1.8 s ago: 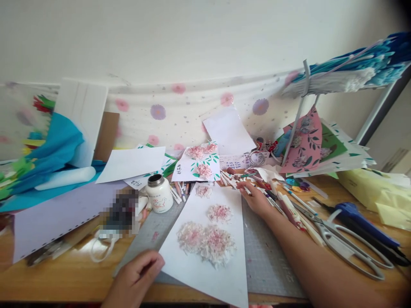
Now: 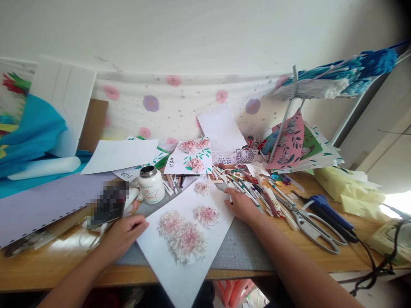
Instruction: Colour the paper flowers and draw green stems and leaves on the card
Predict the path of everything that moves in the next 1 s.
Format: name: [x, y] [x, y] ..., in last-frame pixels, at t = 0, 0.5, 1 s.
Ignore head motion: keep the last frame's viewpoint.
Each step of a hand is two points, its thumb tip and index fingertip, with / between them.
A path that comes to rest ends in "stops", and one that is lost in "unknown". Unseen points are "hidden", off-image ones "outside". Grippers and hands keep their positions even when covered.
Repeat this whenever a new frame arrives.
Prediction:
white card with pink paper flowers: [189, 232] [190, 231] [206, 238]
white marker with dark red tip: [231, 198] [233, 200] [266, 221]
small marker cap: hidden [139, 232] [159, 211]
left hand: [152, 220]/[136, 233] [147, 225]/[143, 234] [168, 206]/[164, 212]
right hand: [224, 199]/[224, 193] [226, 201]/[227, 196] [259, 219]/[256, 214]

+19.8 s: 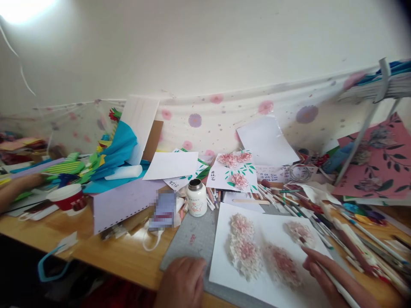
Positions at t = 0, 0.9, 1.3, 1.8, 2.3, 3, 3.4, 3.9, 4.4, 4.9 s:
white marker with dark red tip: [329, 275] [349, 283] [348, 279] [344, 277] [349, 279] [338, 274] [343, 272] [345, 273] [341, 267] [325, 264]
left hand: [195, 271]/[204, 273] [210, 273]/[220, 270] stops
right hand: [314, 271]/[304, 250] [332, 265]/[337, 282] [331, 262]/[336, 280] [329, 261]/[334, 280] [333, 262]/[338, 281] [330, 260]/[336, 278] [330, 258]/[334, 276] [330, 256]/[333, 274] [326, 253]/[326, 267] [320, 253]/[318, 263]

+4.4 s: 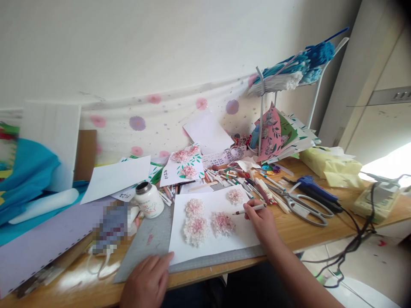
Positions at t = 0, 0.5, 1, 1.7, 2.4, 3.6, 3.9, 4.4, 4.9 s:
white marker with dark red tip: [250, 210] [243, 212] [239, 223] [237, 220] [240, 223] [246, 217] [246, 218] [247, 219] [250, 216]
right hand: [243, 204]/[245, 214] [239, 207]/[241, 214] [234, 218]/[235, 224] [231, 219]/[233, 224] [234, 219]/[236, 225] [241, 213]/[243, 221] [240, 214]/[243, 221] [240, 213]/[243, 220] [242, 210]/[246, 219]

